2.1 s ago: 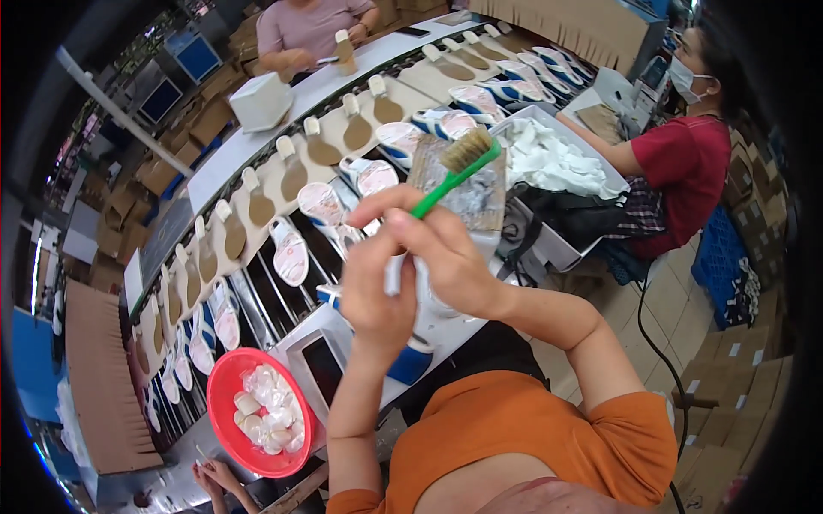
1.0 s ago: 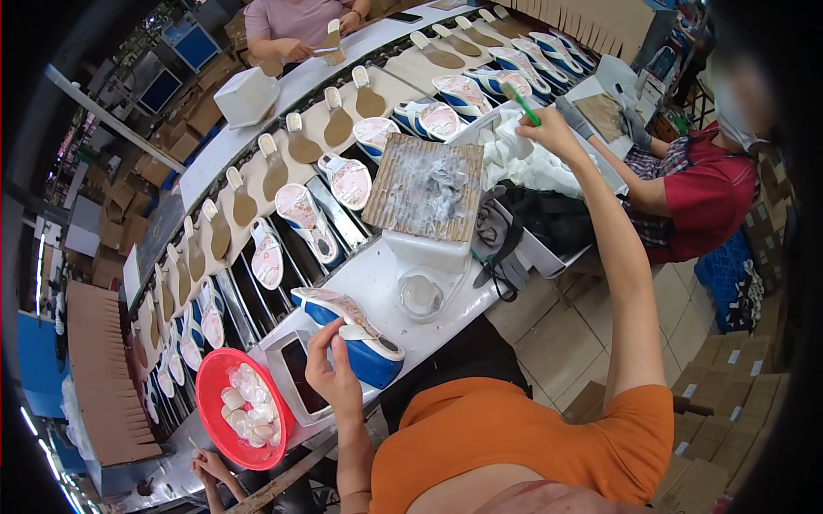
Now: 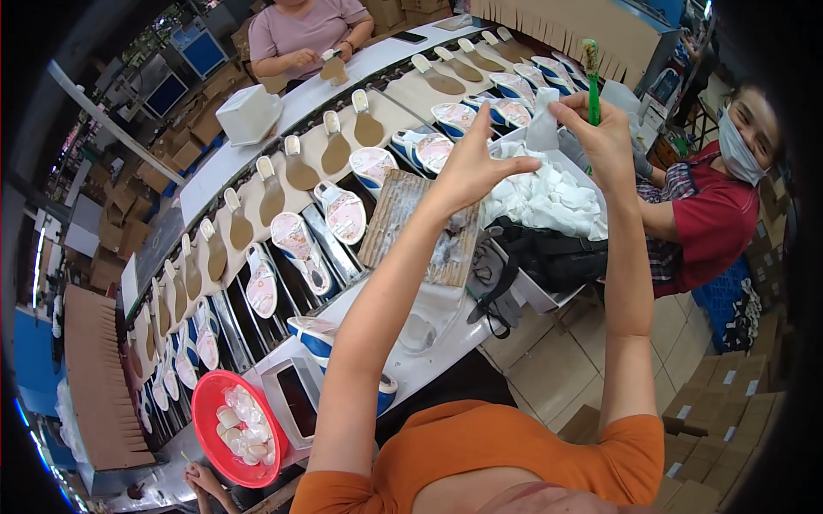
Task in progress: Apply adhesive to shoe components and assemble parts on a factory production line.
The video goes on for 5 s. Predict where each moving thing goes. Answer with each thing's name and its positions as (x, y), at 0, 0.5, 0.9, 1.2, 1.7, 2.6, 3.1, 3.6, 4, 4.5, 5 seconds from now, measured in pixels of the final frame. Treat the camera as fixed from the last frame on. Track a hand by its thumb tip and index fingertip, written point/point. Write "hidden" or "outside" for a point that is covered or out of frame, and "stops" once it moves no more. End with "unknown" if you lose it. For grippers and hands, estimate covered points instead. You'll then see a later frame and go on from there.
green toothbrush: (593, 87) (370, 178) (343, 266) (386, 348) (340, 345) (329, 336) (345, 314) (433, 330) (382, 322) (338, 365) (369, 303)
blue and white wedge sandal: (337, 356) (337, 356) (343, 367) (348, 357) (342, 367) (332, 359) (298, 381) (351, 379) (364, 370) (342, 373) (182, 335)
white fabric strip: (543, 122) (366, 268) (338, 337) (387, 414) (353, 400) (353, 370) (311, 396) (357, 394) (374, 396) (353, 398) (170, 310)
left hand: (525, 162)/(481, 107) (376, 294)/(378, 306) (336, 359)/(316, 354) (331, 351)/(336, 339) (310, 372)/(328, 344) (303, 368)/(319, 345) (267, 383)/(297, 353) (314, 372)/(334, 353) (325, 369)/(350, 352) (307, 366)/(330, 354) (186, 314)/(178, 322)
right hand: (550, 105)/(551, 109) (359, 241)/(364, 234) (337, 325)/(337, 315) (378, 395)/(379, 384) (338, 377)/(337, 361) (342, 336)/(333, 326) (369, 323)/(368, 308) (456, 335)/(457, 329) (404, 329)/(401, 330) (357, 351)/(351, 345) (388, 311)/(384, 311)

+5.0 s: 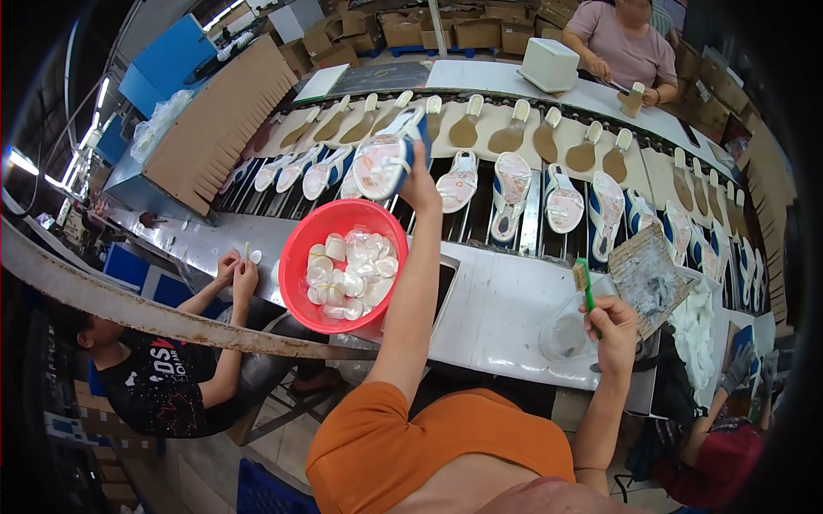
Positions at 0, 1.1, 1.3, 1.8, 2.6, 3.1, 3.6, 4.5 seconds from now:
green toothbrush: (586, 290) (473, 198) (462, 193) (463, 187) (549, 302) (597, 292) (574, 354) (525, 331)
blue and white wedge sandal: (390, 154) (399, 176) stops
blue and white wedge sandal: (509, 195) (509, 195) (509, 195) (509, 195) (474, 176) (475, 273) (479, 320) (491, 337)
left hand: (418, 144)/(392, 142) (404, 202)/(427, 199) (405, 213)/(436, 206) (414, 207)/(433, 203) (488, 180)/(428, 159) (450, 268)/(464, 240) (515, 337)/(510, 290) (498, 360)/(488, 313)
right hand: (594, 309)/(589, 305) (491, 220)/(488, 208) (475, 204)/(470, 197) (480, 210)/(474, 202) (549, 304)/(527, 304) (553, 300)/(562, 265) (583, 371)/(589, 369) (537, 347)/(537, 341)

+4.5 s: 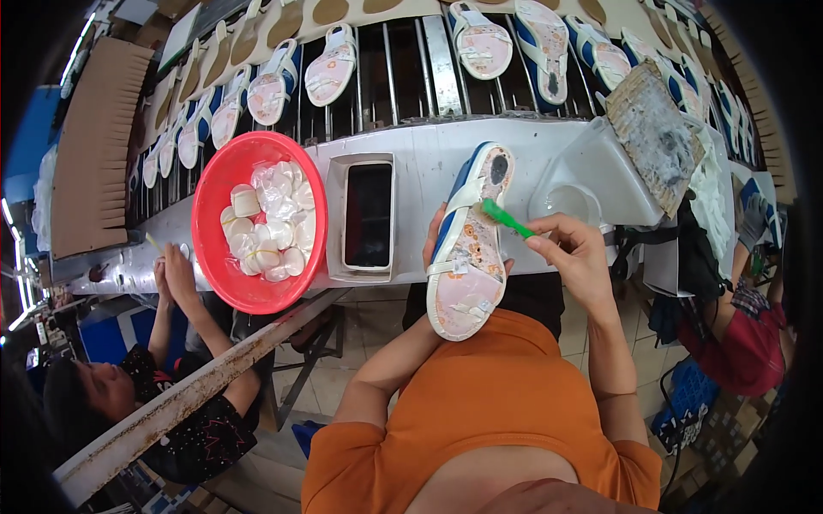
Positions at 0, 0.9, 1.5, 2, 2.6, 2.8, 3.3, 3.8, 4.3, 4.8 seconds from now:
green toothbrush: (512, 222) (508, 206) (514, 188) (497, 251) (507, 231) (497, 258) (476, 307) (479, 266) (491, 231) (583, 214)
blue and white wedge sandal: (469, 242) (466, 243) (471, 242) (477, 243) (479, 244) (480, 243) (481, 238) (476, 229) (452, 184) (422, 172)
left hand: (487, 272)/(455, 208) (506, 275)/(440, 215) (499, 276)/(445, 205) (474, 242)/(444, 206) (493, 258)/(450, 212) (468, 237)/(450, 203) (517, 255)/(449, 195) (528, 253)/(458, 158) (504, 228)/(486, 189) (455, 197)/(424, 170)
right hand: (534, 241)/(531, 231) (533, 215)/(534, 206) (533, 215)/(530, 213) (525, 265)/(521, 253) (534, 250)/(533, 237) (529, 275)/(526, 256) (518, 305)/(515, 289) (530, 292)/(523, 273) (522, 265)/(522, 250) (590, 247)/(592, 231)

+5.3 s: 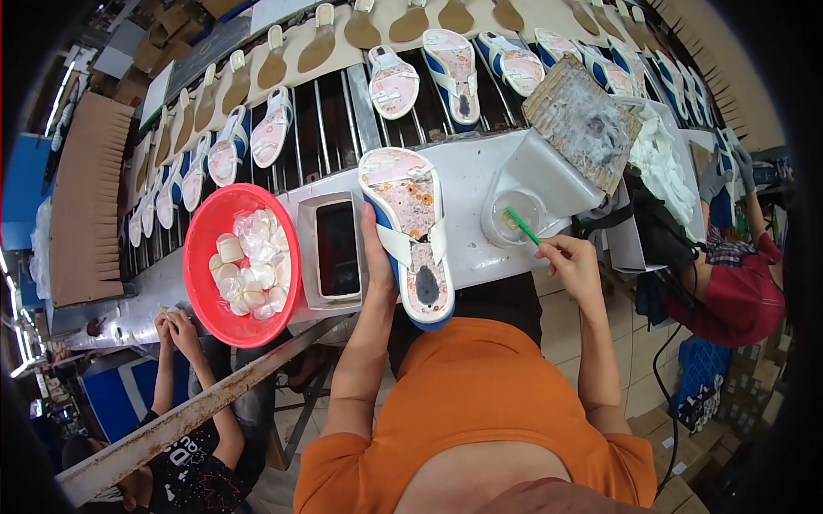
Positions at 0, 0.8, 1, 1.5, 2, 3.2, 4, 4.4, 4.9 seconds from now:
green toothbrush: (523, 227) (488, 192) (473, 154) (490, 195) (486, 237) (460, 278) (468, 230) (442, 213) (452, 192)
blue and white wedge sandal: (408, 235) (457, 231) (460, 231) (457, 229) (446, 224) (429, 199) (345, 192) (375, 194) (402, 189)
left hand: (362, 206)/(400, 191) (422, 222)/(445, 209) (431, 232)/(447, 211) (421, 221)/(446, 206) (394, 203)/(431, 194) (363, 165)/(413, 145) (283, 213)/(304, 162) (321, 220)/(340, 164) (352, 194)/(388, 155)
right hand: (544, 246)/(540, 244) (509, 198)/(516, 193) (506, 167)/(511, 164) (514, 195)/(522, 180) (519, 234)/(525, 220) (493, 283)/(505, 267) (497, 230)/(506, 222) (481, 198)/(493, 185) (490, 189)/(506, 175)

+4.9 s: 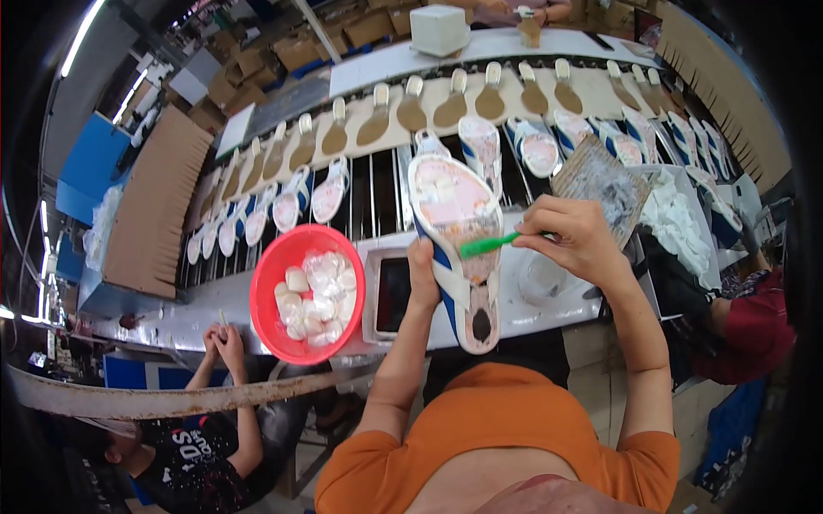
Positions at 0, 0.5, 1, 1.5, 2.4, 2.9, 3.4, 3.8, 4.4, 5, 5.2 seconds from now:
green toothbrush: (495, 242) (556, 279) (557, 296) (508, 234) (665, 201) (663, 163) (689, 156) (706, 169) (715, 199) (616, 151) (593, 140)
blue and white wedge sandal: (458, 247) (450, 273) (472, 295) (486, 284) (466, 271) (468, 263) stops
white fabric strip: hidden hidden hidden hidden hidden hidden hidden (690, 186) (697, 213) (591, 204) (563, 205)
left hand: (421, 243)/(449, 219) (417, 245)/(447, 231) (444, 269)/(469, 265) (455, 263)/(487, 264) (454, 252)/(445, 240) (529, 354)/(497, 382) (468, 370)/(543, 371) (666, 222)/(674, 180) (692, 237)/(694, 184) (587, 226)/(579, 230) (554, 235)/(549, 240)
right hand: (522, 241)/(533, 230) (573, 290)/(581, 286) (567, 297)/(562, 304) (530, 247)/(532, 237) (656, 232)/(654, 220) (652, 178)/(666, 182) (676, 175)/(679, 181) (688, 184)/(690, 184) (706, 222)/(705, 220) (604, 189)/(606, 184) (578, 182)/(580, 177)

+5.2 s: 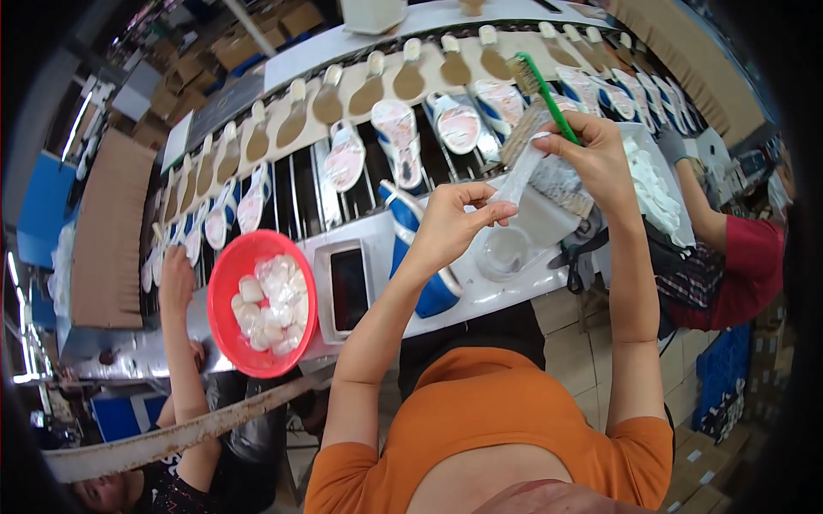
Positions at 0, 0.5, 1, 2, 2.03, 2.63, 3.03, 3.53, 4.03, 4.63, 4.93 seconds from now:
green toothbrush: (549, 100) (494, 156) (443, 234) (445, 214) (441, 188) (614, 113) (658, 181) (661, 182) (557, 236) (522, 211) (519, 248)
blue and white wedge sandal: (419, 251) (425, 247) (423, 241) (417, 248) (419, 248) (223, 200) (263, 160) (279, 183) stops
blue and white wedge sandal: (397, 140) (397, 140) (397, 140) (397, 140) (397, 140) (397, 140) (397, 140) (397, 140) (365, 128) (373, 243) (387, 279)
white fabric strip: (519, 176) (477, 217) (453, 286) (439, 265) (441, 266) (209, 147) hidden hidden hidden hidden hidden
left hand: (513, 211)/(507, 216) (429, 231)/(405, 229) (401, 239)/(407, 216) (380, 248)/(401, 223) (387, 248)/(408, 225) (270, 164)/(241, 167) (283, 150)/(255, 169) (271, 134)/(279, 126) (394, 139)/(328, 125) (340, 265)/(356, 195) (431, 282)/(389, 245)
right hand: (535, 149)/(537, 143) (490, 206)/(490, 200) (457, 266)/(463, 250) (476, 226)/(474, 216) (470, 208)/(469, 197) (616, 148)/(610, 134) (659, 196)/(651, 183) (661, 199)/(651, 189) (542, 264)/(525, 257) (490, 234)/(469, 214) (534, 269)/(539, 247)

